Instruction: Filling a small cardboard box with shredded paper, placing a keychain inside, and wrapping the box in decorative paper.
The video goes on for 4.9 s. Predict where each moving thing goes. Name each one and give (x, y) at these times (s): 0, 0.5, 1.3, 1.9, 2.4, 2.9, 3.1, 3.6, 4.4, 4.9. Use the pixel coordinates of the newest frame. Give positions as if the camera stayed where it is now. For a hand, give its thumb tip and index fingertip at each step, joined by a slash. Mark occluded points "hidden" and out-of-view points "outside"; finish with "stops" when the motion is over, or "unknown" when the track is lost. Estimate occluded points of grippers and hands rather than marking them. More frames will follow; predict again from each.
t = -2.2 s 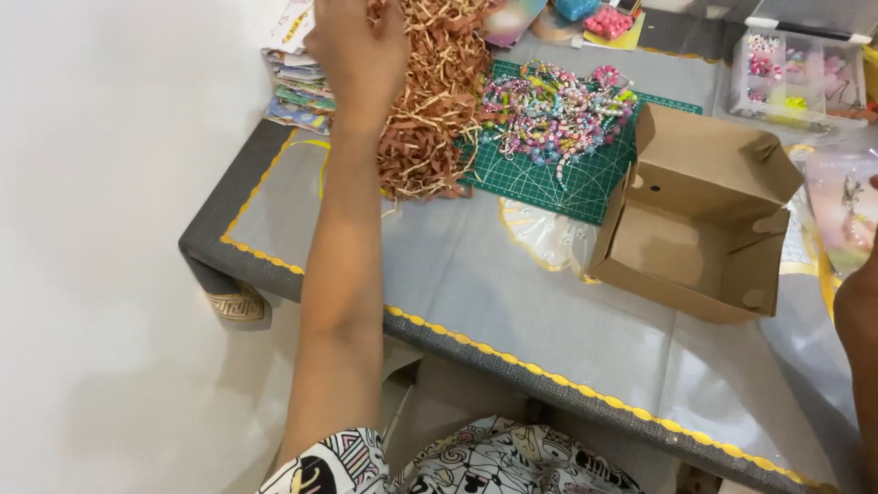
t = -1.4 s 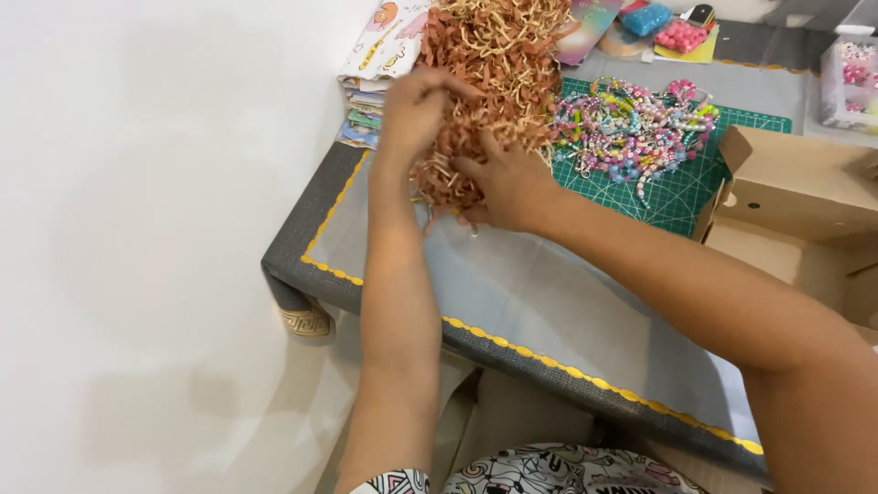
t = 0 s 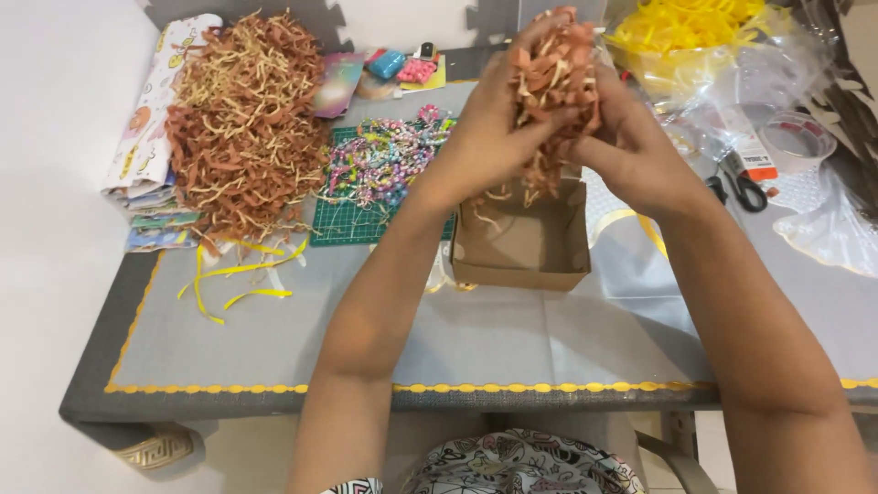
handful of brown shredded paper: (553, 89) (534, 71) (584, 120) (504, 133) (511, 135) (516, 145) (509, 139) (521, 150) (529, 182) (531, 175)
small brown cardboard box: (521, 231) (521, 231) (521, 231) (514, 204) (492, 186) stops
left hand: (577, 111)/(562, 19) (471, 79)/(460, 72) (477, 155)/(471, 103) (418, 142)/(414, 109) (482, 135)/(503, 98) (518, 132)/(521, 118) (474, 101)/(474, 108) (449, 178)/(431, 123) (470, 183)/(460, 179) (450, 146)/(468, 122)
right hand: (565, 139)/(553, 68) (613, 71)/(625, 58) (615, 126)/(595, 92) (533, 150)/(531, 104) (531, 146)/(528, 124) (507, 159)/(520, 107) (524, 142)/(527, 108) (572, 137)/(550, 95) (558, 179)/(557, 159) (569, 162)/(557, 133)

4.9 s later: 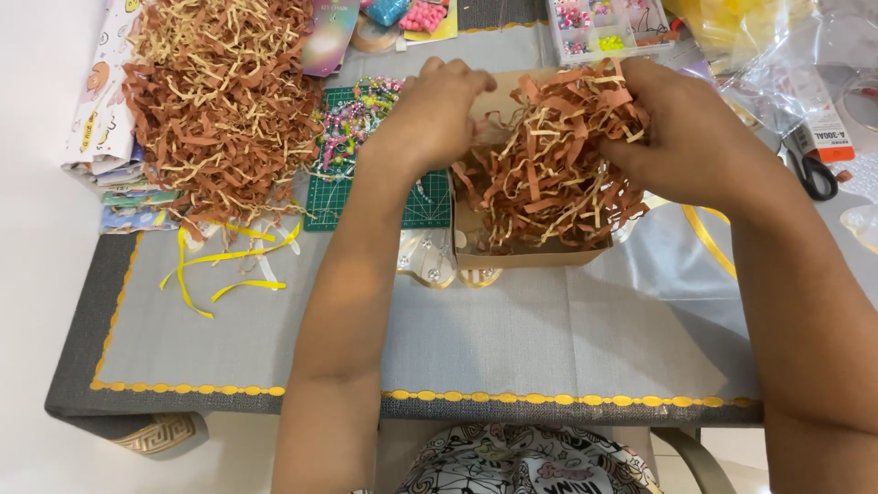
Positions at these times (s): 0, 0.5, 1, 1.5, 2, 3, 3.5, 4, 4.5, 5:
handful of brown shredded paper: (562, 158) (566, 149) (533, 165) (548, 153) (539, 171) (538, 141) (537, 151) (524, 143) (570, 114) (564, 123)
left hand: (466, 119)/(488, 88) (482, 196)/(486, 200) (462, 151)/(481, 132) (485, 204)/(536, 67) (498, 144)/(510, 119) (468, 165)/(481, 82) (493, 143)/(501, 139) (393, 102)/(431, 93) (545, 153)/(545, 68) (501, 174)/outside
right hand: (613, 146)/(600, 109) (597, 138)/(605, 108) (597, 166)/(570, 131) (601, 148)/(622, 67) (596, 148)/(585, 97) (590, 137)/(611, 106) (552, 208)/(553, 85) (628, 142)/(614, 125) (596, 141)/(593, 42) (596, 111)/(604, 68)

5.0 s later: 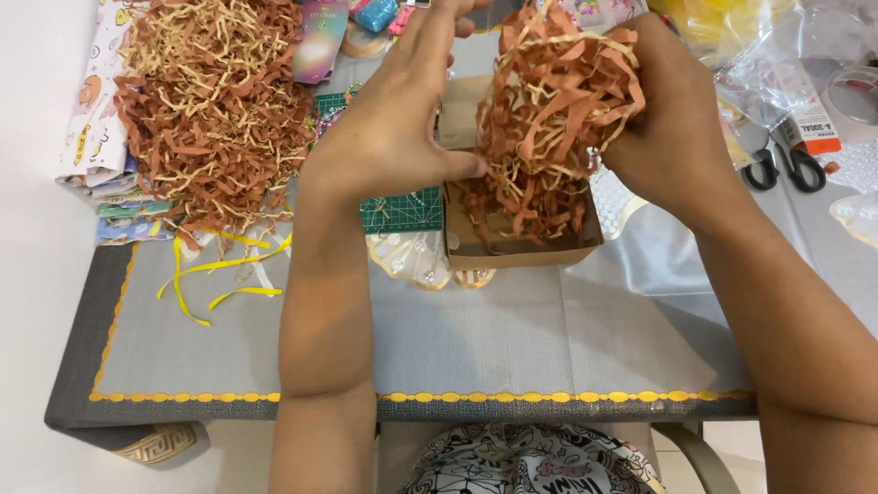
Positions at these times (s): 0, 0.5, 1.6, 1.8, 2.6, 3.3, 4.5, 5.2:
handful of brown shredded paper: (553, 121) (528, 150) (534, 149) (538, 178) (535, 198) (514, 199) (530, 215) (512, 204)
left hand: (492, 174)/outside (417, 159)/(445, 125) (468, 154)/(480, 119) (514, 199)/(559, 66) (515, 181)/(523, 170) (407, 164)/(420, 101) (487, 223)/(490, 205) (508, 134)/(453, 142)
right hand: (584, 109)/(591, 65) (641, 119)/(637, 110) (647, 110)/(646, 62) (567, 178)/(563, 123) (596, 156)/(597, 160) (624, 182)/(617, 141) (603, 196)/(614, 218) (542, 231)/(520, 177)

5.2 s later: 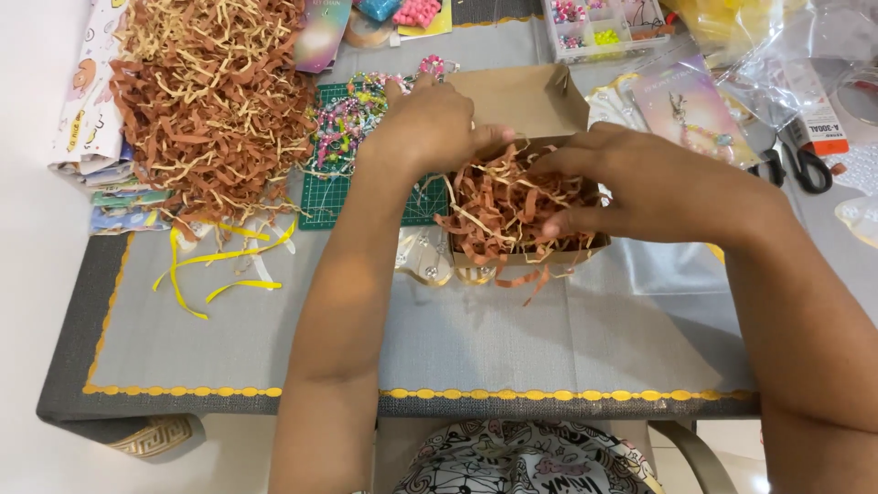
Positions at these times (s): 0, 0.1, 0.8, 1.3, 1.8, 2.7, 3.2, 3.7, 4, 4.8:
handful of brown shredded paper: (519, 203) (518, 207) (533, 197) (538, 198) (526, 194) (533, 225) (553, 151) (547, 174) (550, 183) (538, 187)
small brown cardboard box: (524, 178) (524, 178) (524, 178) (524, 178) (524, 178) (531, 192) (534, 201) stops
left hand: (515, 131)/(458, 138) (514, 164)/(462, 144) (478, 162)/(498, 169) (487, 206)/(503, 174) (394, 153)/(418, 130) (503, 214)/(501, 194) (442, 190)/(458, 177) (483, 119)/(528, 94) (535, 168)/(552, 98) (527, 138)/(544, 100)
right hand: (549, 231)/(527, 175) (548, 238)/(516, 176) (624, 195)/(631, 132) (615, 184)/(620, 182) (619, 82)/(620, 80) (570, 220)/(559, 203) (645, 110)/(640, 82) (628, 136)/(596, 118) (608, 135)/(605, 92) (561, 196)/(566, 126)

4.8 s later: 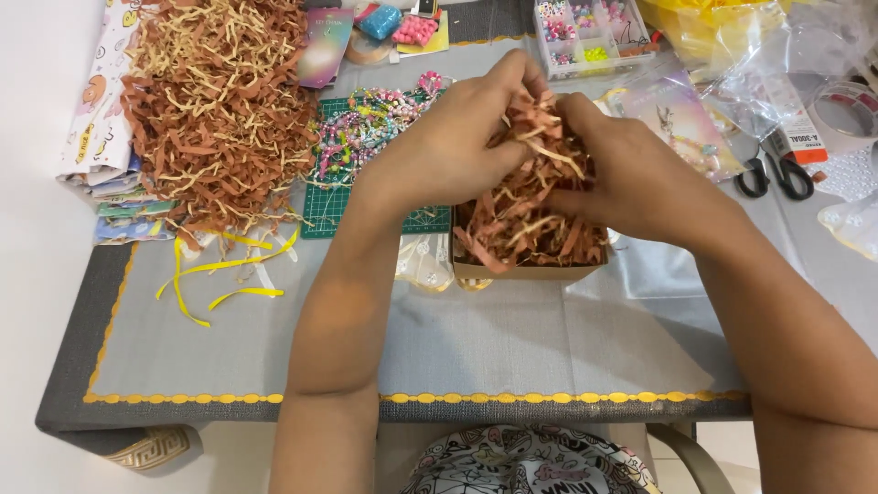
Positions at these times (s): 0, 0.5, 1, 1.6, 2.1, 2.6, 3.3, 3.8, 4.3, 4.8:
handful of brown shredded paper: (532, 192) (529, 197) (513, 207) (509, 200) (513, 220) (525, 224) (515, 223) (517, 204) (494, 223) (521, 188)
left hand: (521, 145)/(536, 109) (500, 167)/(514, 158) (449, 173)/(471, 175) (447, 167)/(447, 164) (480, 191)/(486, 195) (495, 239)/(492, 221) (480, 195)/(501, 194) (443, 176)/(457, 169) (454, 168)/(483, 156) (483, 185)/(500, 160)
right hand: (555, 201)/(558, 134) (565, 194)/(563, 132) (601, 243)/(606, 228) (569, 179)/(563, 185) (566, 208)/(556, 209) (604, 229)/(599, 239) (533, 189)/(530, 143) (597, 168)/(593, 147) (536, 252)/(520, 219) (569, 188)/(555, 152)

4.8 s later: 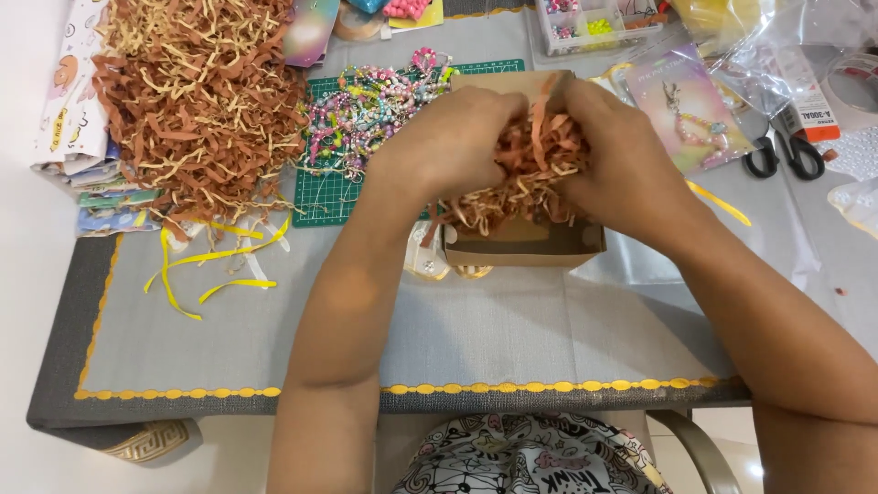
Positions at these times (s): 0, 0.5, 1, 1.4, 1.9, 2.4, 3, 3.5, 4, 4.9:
handful of brown shredded paper: (521, 172) (547, 129) (540, 162) (545, 155) (537, 208) (521, 209) (523, 209) (537, 209) (520, 202) (533, 198)
small brown cardboard box: (524, 192) (524, 192) (524, 192) (548, 205) (540, 197) (535, 192) (535, 185) stops
left hand: (481, 168)/(499, 142) (434, 148)/(439, 149) (484, 132)/(498, 70) (469, 160)/(501, 104) (397, 168)/(414, 125) (453, 210)/(432, 198) (511, 224)/(500, 186) (506, 184)/(512, 189) (496, 183)/(517, 167) (456, 110)/(482, 97)
right hand: (571, 171)/(557, 133) (638, 113)/(640, 70) (538, 193)/(561, 130) (593, 174)/(595, 132) (605, 228)/(555, 156) (583, 231)/(548, 201) (556, 184)/(552, 171) (539, 235)/(542, 187) (518, 226)/(527, 240) (593, 132)/(544, 129)

